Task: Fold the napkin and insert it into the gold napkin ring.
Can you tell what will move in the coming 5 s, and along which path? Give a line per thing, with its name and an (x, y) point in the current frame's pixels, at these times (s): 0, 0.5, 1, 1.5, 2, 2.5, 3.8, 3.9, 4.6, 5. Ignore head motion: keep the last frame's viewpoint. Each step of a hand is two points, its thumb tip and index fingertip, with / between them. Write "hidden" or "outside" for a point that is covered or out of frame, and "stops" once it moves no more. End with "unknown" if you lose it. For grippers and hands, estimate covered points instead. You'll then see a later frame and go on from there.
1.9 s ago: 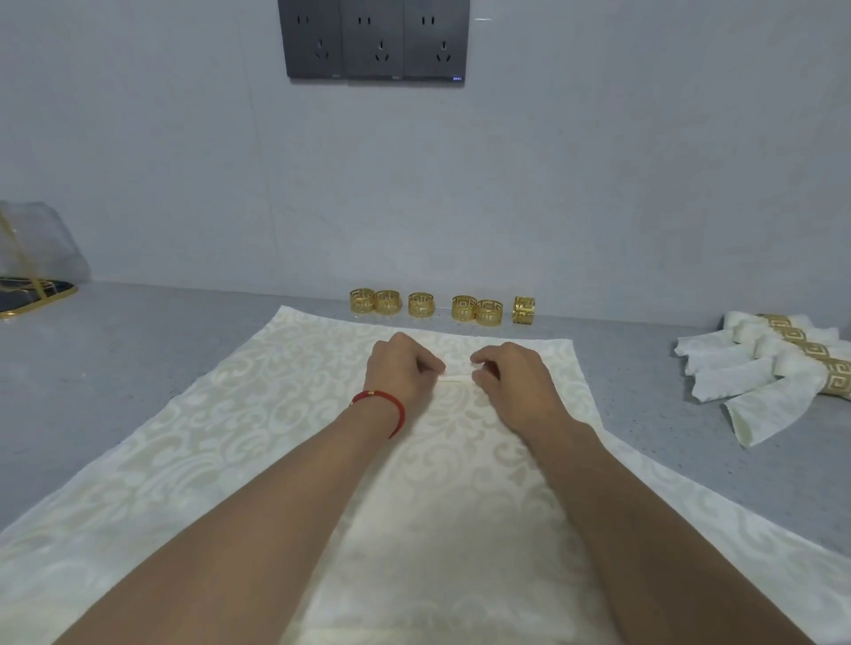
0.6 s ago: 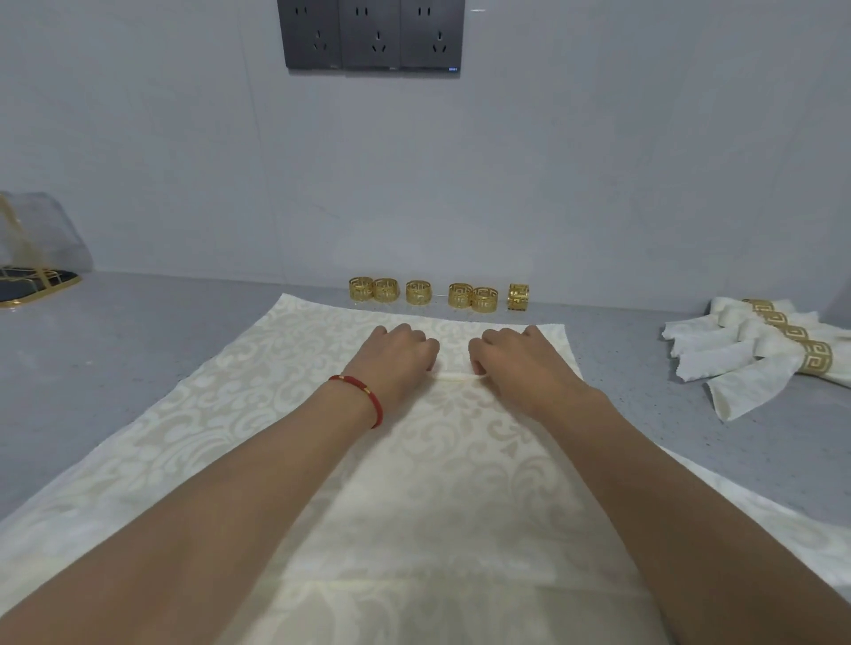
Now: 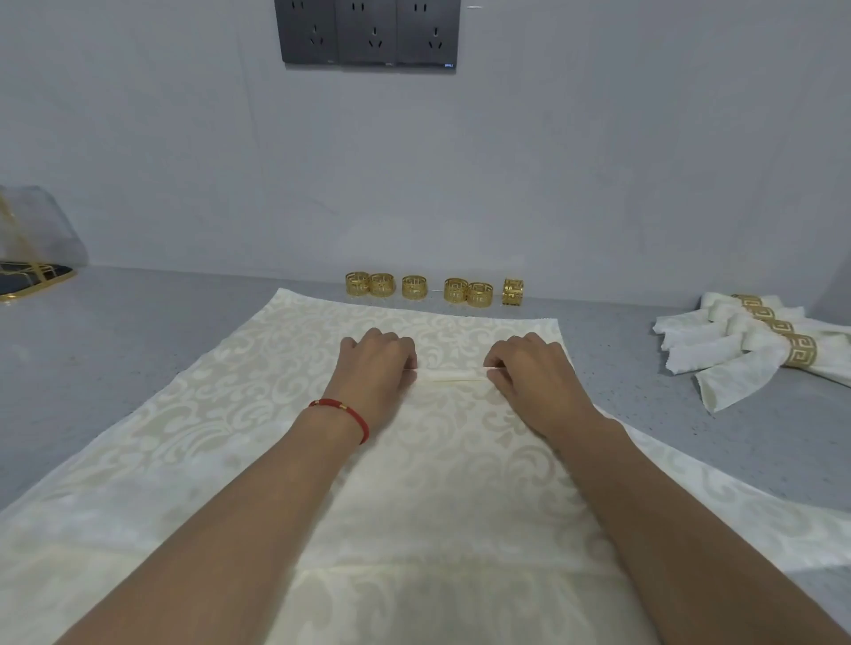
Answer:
cream patterned napkin: (449, 465) (452, 470) (453, 476) (458, 483) (458, 480) (457, 477) (452, 489) (451, 487) (457, 499) (466, 530)
left hand: (405, 366)/(410, 371) (395, 371)/(411, 372) (386, 384)/(407, 394) (379, 389)/(403, 394) (385, 398)/(391, 398) (383, 414)/(395, 411) (356, 460)/(379, 440) (358, 464)/(378, 444) (348, 479)/(367, 478) (344, 502)/(362, 524)
right hand: (496, 367)/(492, 369) (514, 382)/(510, 384) (521, 388)/(508, 397) (545, 404)/(524, 410) (531, 403)/(527, 407) (530, 419)/(515, 411) (560, 449)/(533, 439) (557, 456)/(537, 456) (578, 486)/(552, 480) (595, 512)/(556, 503)

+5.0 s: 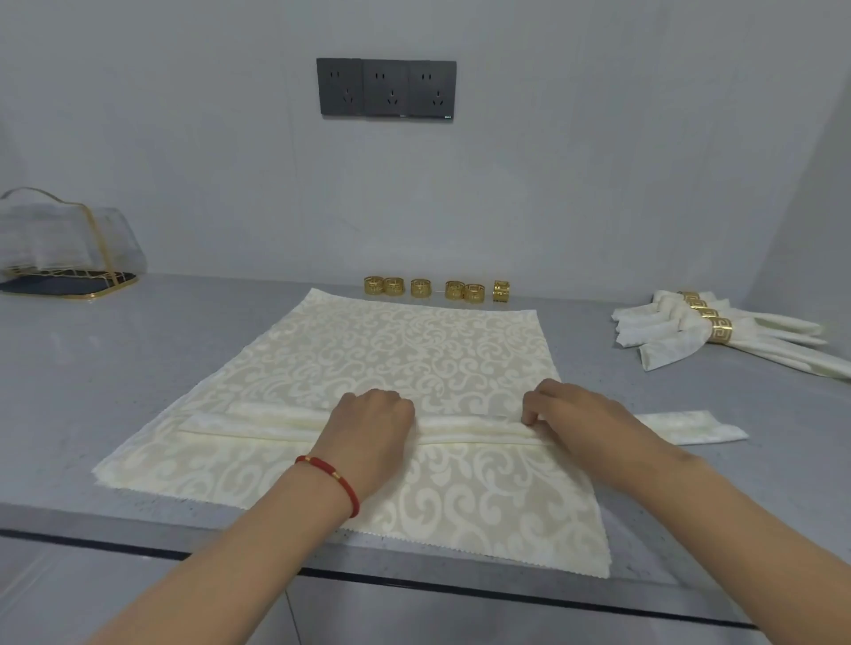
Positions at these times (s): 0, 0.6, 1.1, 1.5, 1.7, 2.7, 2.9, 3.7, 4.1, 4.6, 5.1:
cream patterned napkin: (465, 431) (466, 439) (437, 443) (458, 440) (436, 441) (426, 448) (426, 447) (459, 442) (472, 441) (483, 431) (466, 439)
left hand: (383, 413)/(396, 425) (418, 459)/(427, 428) (422, 457)/(428, 422) (416, 456)/(427, 423) (418, 453)/(431, 424) (417, 449)/(398, 448) (413, 441)/(398, 441) (449, 432)/(439, 435) (438, 421)/(427, 426) (445, 425)/(429, 424) (445, 419)/(434, 425)
right hand: (552, 419)/(526, 414) (598, 480)/(564, 464) (431, 404)/(447, 366) (530, 373)/(562, 348) (438, 427)/(443, 387) (432, 434)/(446, 388) (430, 436)/(447, 388) (470, 404)/(469, 431) (499, 425)/(534, 434) (531, 407)/(517, 426) (482, 437)/(508, 436)

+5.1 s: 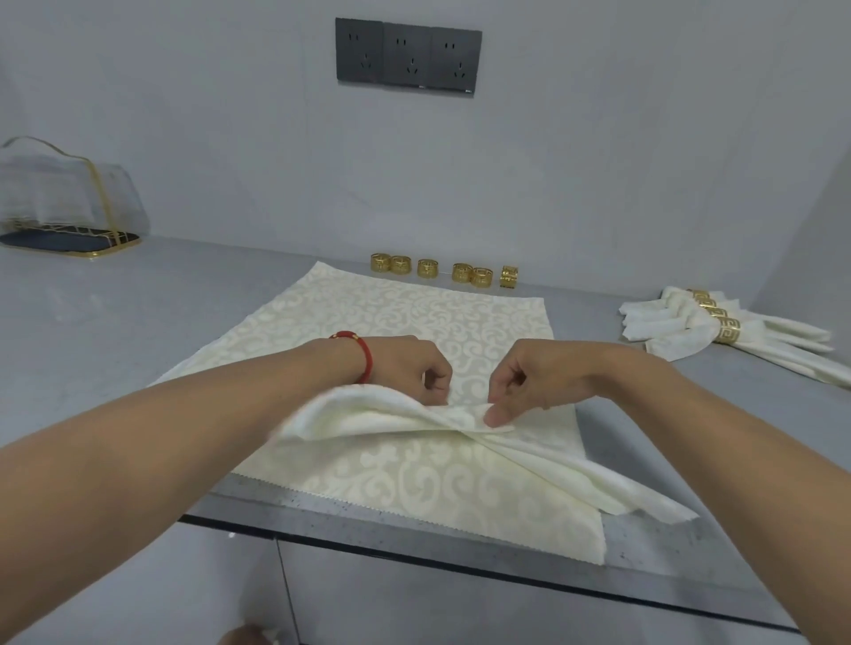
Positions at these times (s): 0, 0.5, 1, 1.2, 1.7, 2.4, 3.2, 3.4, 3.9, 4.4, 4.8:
cream patterned napkin: (468, 420) (460, 415) (458, 408) (467, 407) (462, 399) (469, 394) (477, 366) (437, 307) (416, 311) (420, 298) (450, 299)
gold napkin ring: (508, 277) (508, 277) (508, 277) (508, 277) (508, 277) (508, 277) (508, 277) (508, 277) (509, 276) (541, 274) (557, 313)
left hand: (448, 399)/(436, 405) (447, 389)/(434, 388) (457, 383)/(444, 389) (469, 394)/(451, 391) (466, 385)/(449, 384) (470, 390)/(457, 382) (451, 376)/(447, 356) (394, 311)/(391, 299) (381, 310)/(383, 308) (384, 304)/(379, 301) (396, 323)/(393, 309)
right hand: (485, 419)/(511, 420) (473, 417)/(491, 401) (466, 405)/(482, 390) (473, 397)/(489, 388) (471, 406)/(468, 388) (481, 390)/(473, 391) (490, 336)/(480, 347) (504, 292)/(499, 307) (516, 275)/(528, 279) (547, 265)/(544, 280) (567, 311)/(566, 316)

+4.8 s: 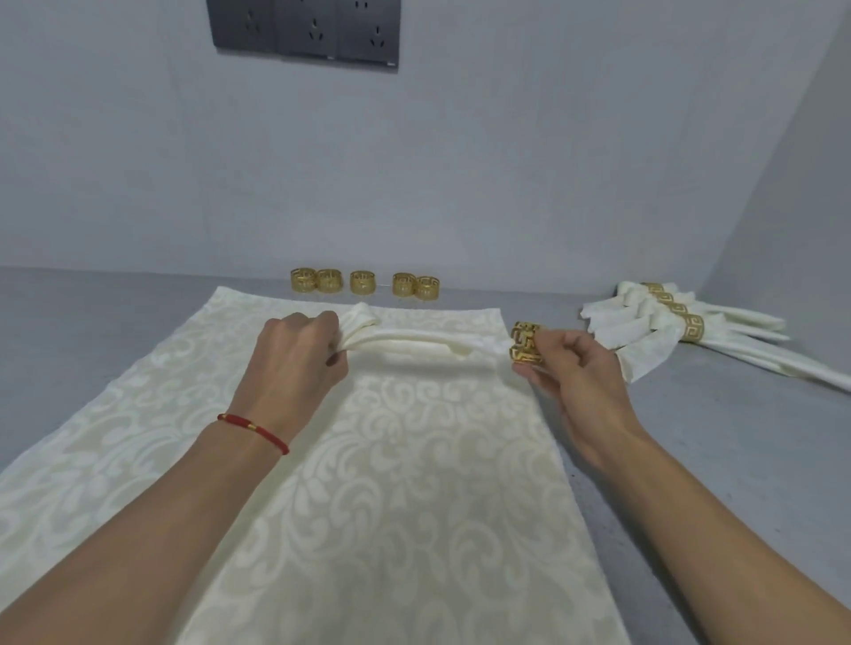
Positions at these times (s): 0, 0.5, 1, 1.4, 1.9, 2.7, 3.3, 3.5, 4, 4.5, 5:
cream patterned napkin: (392, 335) (400, 343) (411, 358) (426, 365) (434, 356) (451, 376) (449, 395) (449, 382) stops
gold napkin ring: (527, 343) (499, 360) (465, 386) (450, 364) (461, 356) (475, 381) (448, 384) (429, 380) (426, 379) (444, 377) (447, 377)
left hand: (325, 374)/(317, 361) (342, 372)/(333, 362) (353, 387)/(351, 376) (387, 391)/(387, 385) (388, 374)/(390, 378) (398, 374)/(413, 390) (452, 379)/(457, 372) (435, 383)/(436, 365) (435, 406)/(429, 356) (423, 371)/(429, 351) (423, 376)/(422, 350)
right hand: (538, 338)/(537, 344) (498, 363)/(504, 333) (467, 413)/(469, 366) (445, 383)/(463, 338) (482, 356)/(465, 352) (467, 374)/(461, 379) (459, 383)/(457, 384) (474, 377)/(472, 373) (466, 371)/(470, 350) (473, 359)/(491, 379) (475, 369)/(478, 341)

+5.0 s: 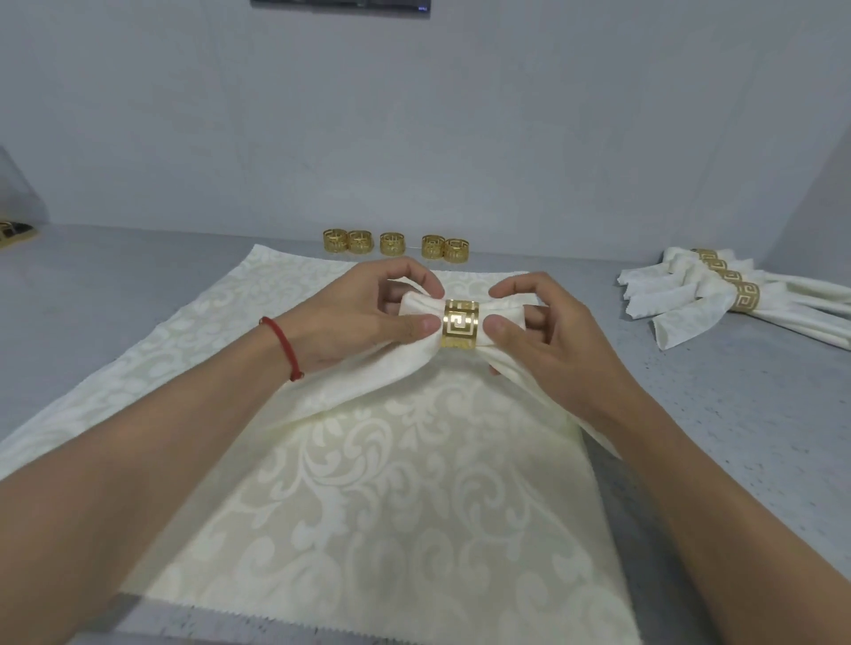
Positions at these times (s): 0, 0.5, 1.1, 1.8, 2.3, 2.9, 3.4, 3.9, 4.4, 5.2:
cream patterned napkin: (460, 330) (489, 309) (697, 349) (709, 320) (714, 328) stops
gold napkin ring: (460, 324) (512, 309) (779, 350) (766, 314) stops
cream patterned napkin: (386, 426) (386, 426) (386, 426) (386, 426) (386, 426) (386, 426) (336, 392) (356, 389) (394, 460) (397, 398)
left hand: (437, 323)/(438, 299) (477, 318)/(500, 274) (725, 345)/(701, 342) (732, 303)/(726, 293) (692, 275)/(698, 268) (376, 418)/(388, 410) (361, 482)/(392, 447) (334, 481)/(344, 478) (259, 528)/(242, 572) (338, 322)/(331, 332)
right hand: (489, 318)/(495, 290) (543, 296)/(535, 300) (790, 337)/(831, 363) (785, 306)/(788, 311) (807, 315)/(814, 293) (498, 520)/(489, 472) (464, 385)/(452, 390) (555, 390)/(512, 381) (618, 599)/(684, 644) (446, 304)/(456, 308)

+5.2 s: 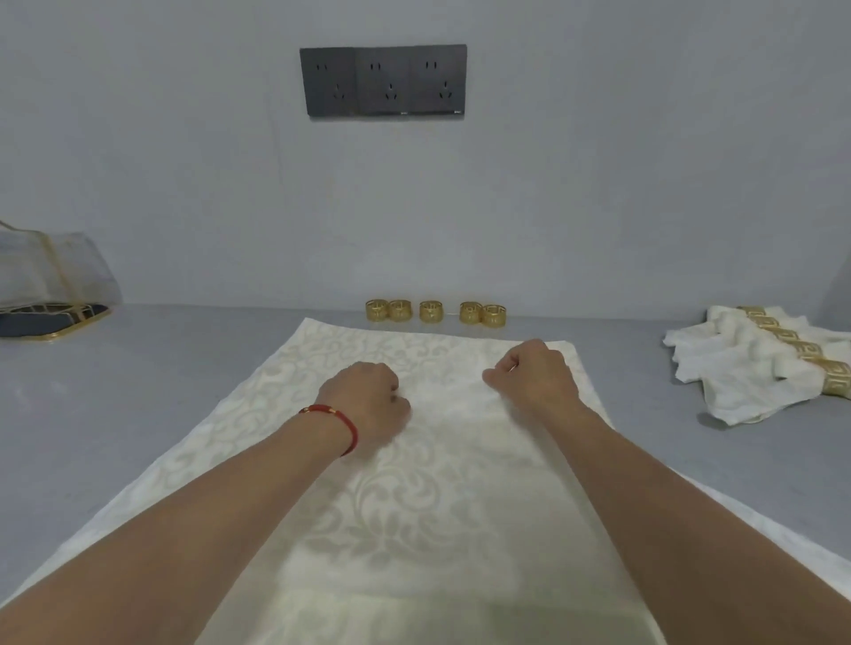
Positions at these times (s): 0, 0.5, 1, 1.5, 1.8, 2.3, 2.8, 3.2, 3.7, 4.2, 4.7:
cream patterned napkin: (445, 472) (453, 469) (458, 467) (455, 471) (460, 475) (458, 476) (459, 476) (459, 476) (458, 476) (460, 477) (460, 483)
left hand: (390, 398)/(384, 408) (460, 378)/(449, 388) (452, 372)/(446, 383) (446, 350)/(456, 346) (445, 330)/(455, 335) (447, 353)/(452, 361) (441, 356)/(450, 363) (447, 355)/(451, 350) (447, 359)/(450, 361) (435, 359)/(452, 361) (423, 374)/(439, 372)
right hand: (493, 374)/(504, 379) (488, 364)/(497, 366) (482, 357)/(495, 355) (478, 352)/(472, 350) (488, 349)/(473, 352) (491, 353)/(475, 357) (490, 358)/(476, 362) (485, 360)/(477, 363) (482, 360)/(484, 367) (492, 367)/(488, 377) (506, 374)/(495, 375)

